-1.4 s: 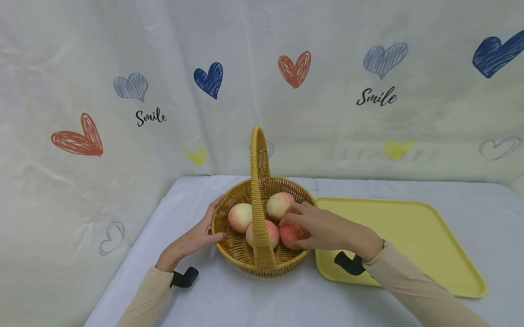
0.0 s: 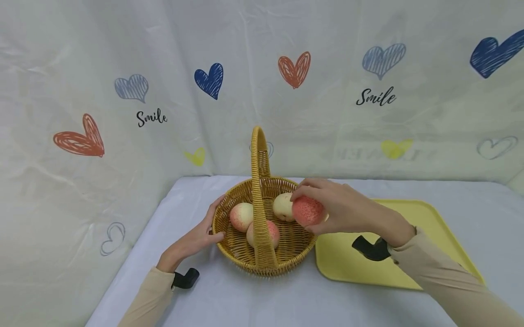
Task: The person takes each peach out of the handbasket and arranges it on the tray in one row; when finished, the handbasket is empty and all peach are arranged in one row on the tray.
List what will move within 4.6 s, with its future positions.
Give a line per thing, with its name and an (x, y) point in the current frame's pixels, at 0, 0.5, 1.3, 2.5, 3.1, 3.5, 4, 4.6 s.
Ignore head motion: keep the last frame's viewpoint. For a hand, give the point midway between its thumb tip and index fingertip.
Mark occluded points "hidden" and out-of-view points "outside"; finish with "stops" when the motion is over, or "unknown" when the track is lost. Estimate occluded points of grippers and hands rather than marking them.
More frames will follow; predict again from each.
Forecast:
pink peach: (309, 210) (347, 201) (336, 224) (332, 224) stops
right hand: (308, 216) (345, 208) (336, 231) (334, 225) (314, 199) (290, 205) (291, 212) (290, 215)

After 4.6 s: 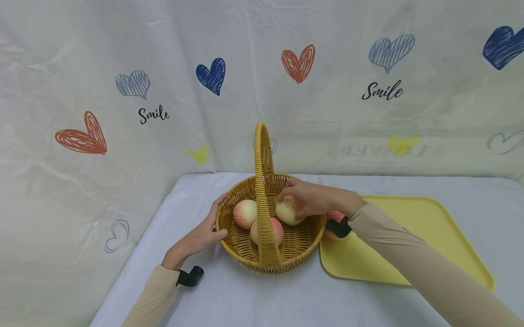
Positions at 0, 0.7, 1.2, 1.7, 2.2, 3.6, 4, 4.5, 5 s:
cream and pink peach: (290, 210) (290, 217) (292, 219) (328, 200) (387, 212) (369, 225) stops
right hand: (294, 212) (292, 222) (296, 224) (328, 207) (382, 217) (368, 227) (367, 229) (368, 228) (360, 214)

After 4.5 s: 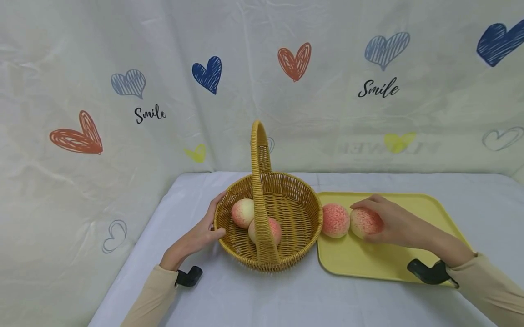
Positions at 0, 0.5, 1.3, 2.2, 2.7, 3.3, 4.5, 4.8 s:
cream and pink peach: (264, 232) (264, 232) (264, 232) (266, 233) (277, 233) (277, 234) (414, 207) (415, 213)
right hand: (365, 225) (357, 211) (270, 225) (262, 245) (276, 236) (276, 234) (413, 210) (413, 215)

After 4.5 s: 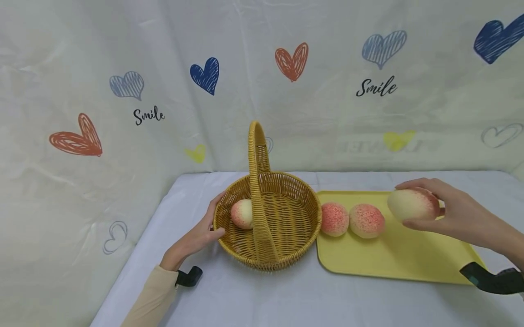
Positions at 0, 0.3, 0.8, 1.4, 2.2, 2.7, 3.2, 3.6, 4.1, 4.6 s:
cream and pink peach: (413, 205) (413, 211) (402, 220) stops
right hand: (411, 208) (411, 214) (401, 222) (399, 223) (397, 222) (400, 220) (377, 194) (311, 185) (257, 205) (244, 218)

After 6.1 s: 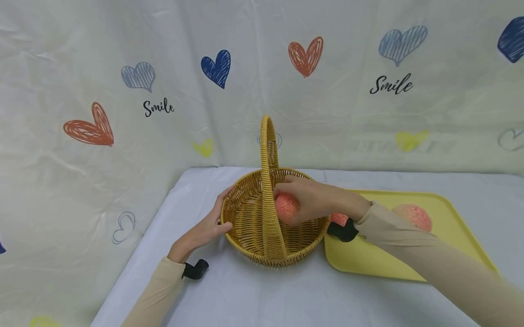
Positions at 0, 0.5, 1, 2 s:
cream and pink peach: (288, 206) (388, 182) (465, 206) (449, 224)
right hand: (287, 213) (383, 189) (460, 207) (445, 227)

